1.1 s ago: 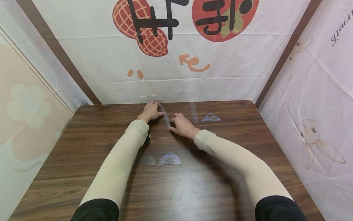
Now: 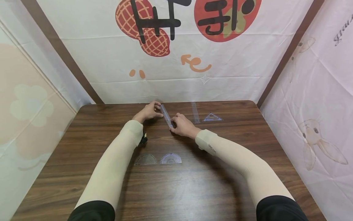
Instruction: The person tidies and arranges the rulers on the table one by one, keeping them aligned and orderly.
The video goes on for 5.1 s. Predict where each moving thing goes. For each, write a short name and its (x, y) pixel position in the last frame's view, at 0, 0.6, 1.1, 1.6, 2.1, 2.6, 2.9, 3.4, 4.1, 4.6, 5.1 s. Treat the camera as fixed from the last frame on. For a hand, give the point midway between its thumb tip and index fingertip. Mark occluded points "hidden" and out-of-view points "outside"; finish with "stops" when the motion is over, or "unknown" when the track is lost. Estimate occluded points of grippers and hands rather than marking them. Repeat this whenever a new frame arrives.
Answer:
clear bluish straight ruler: (167, 116) (167, 115) (169, 114) (172, 115) (175, 117) (178, 120) (180, 121) (182, 126) (185, 133) (186, 137) (186, 140)
left hand: (155, 110) (156, 108) (157, 106) (160, 108) (162, 109) (166, 112) (168, 113) (171, 117) (174, 122) (175, 126) (176, 129)
right hand: (163, 125) (165, 124) (167, 123) (169, 123) (172, 125) (175, 128) (177, 130) (178, 134) (180, 141) (180, 144) (181, 148)

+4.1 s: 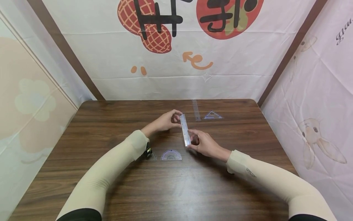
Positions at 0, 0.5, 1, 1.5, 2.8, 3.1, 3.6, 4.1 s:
clear bluish straight ruler: (185, 130) (186, 134) (186, 137) (187, 141) (187, 143) stops
left hand: (175, 120) (175, 123) (176, 126) (178, 129) (178, 132) (178, 133) unknown
right hand: (181, 138) (181, 142) (181, 146) (182, 149) stops

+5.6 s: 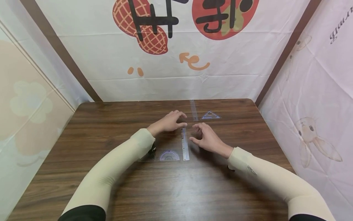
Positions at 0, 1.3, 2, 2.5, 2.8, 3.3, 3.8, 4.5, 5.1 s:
left hand: (180, 121) (179, 108) (180, 107) (180, 107) (180, 107) (180, 106) (177, 105) (175, 105) (174, 105)
right hand: (184, 133) (187, 118) stops

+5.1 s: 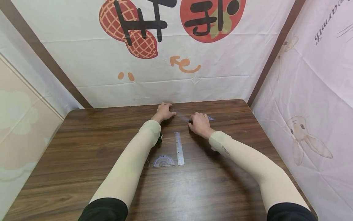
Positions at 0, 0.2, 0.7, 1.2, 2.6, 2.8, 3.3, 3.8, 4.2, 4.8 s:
clear frosted straight ruler: (181, 115) (181, 115) (180, 115) (181, 114) (180, 112) (180, 112) (180, 115) (181, 117) (183, 121) (186, 128)
left hand: (167, 109) (167, 109) (166, 109) (166, 108) (167, 105) (166, 105) (166, 107) (168, 110) (170, 112) (174, 118)
right hand: (181, 122) (181, 123) (181, 123) (181, 123) (180, 120) (179, 121) (180, 124) (180, 127) (181, 130) (183, 136)

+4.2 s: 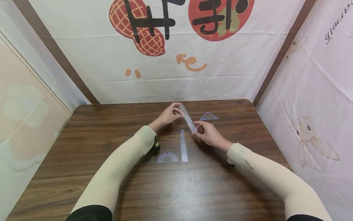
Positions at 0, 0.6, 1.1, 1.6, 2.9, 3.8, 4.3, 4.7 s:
clear frosted straight ruler: (188, 119) (190, 126) (192, 131) (192, 136) (193, 143) stops
left hand: (176, 110) (179, 116) (181, 120) (183, 125) (184, 132) stops
right hand: (186, 128) (187, 134) (188, 139) (188, 145) (188, 151) stops

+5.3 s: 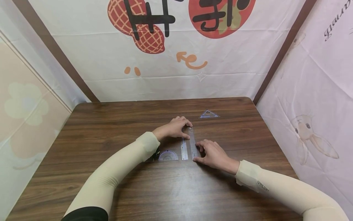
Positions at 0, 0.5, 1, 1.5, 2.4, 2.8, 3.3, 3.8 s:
left hand: (184, 132) (185, 131) (186, 127) (189, 123) (194, 119) stops
right hand: (187, 153) (188, 149) (193, 137) (199, 127) (205, 118) stops

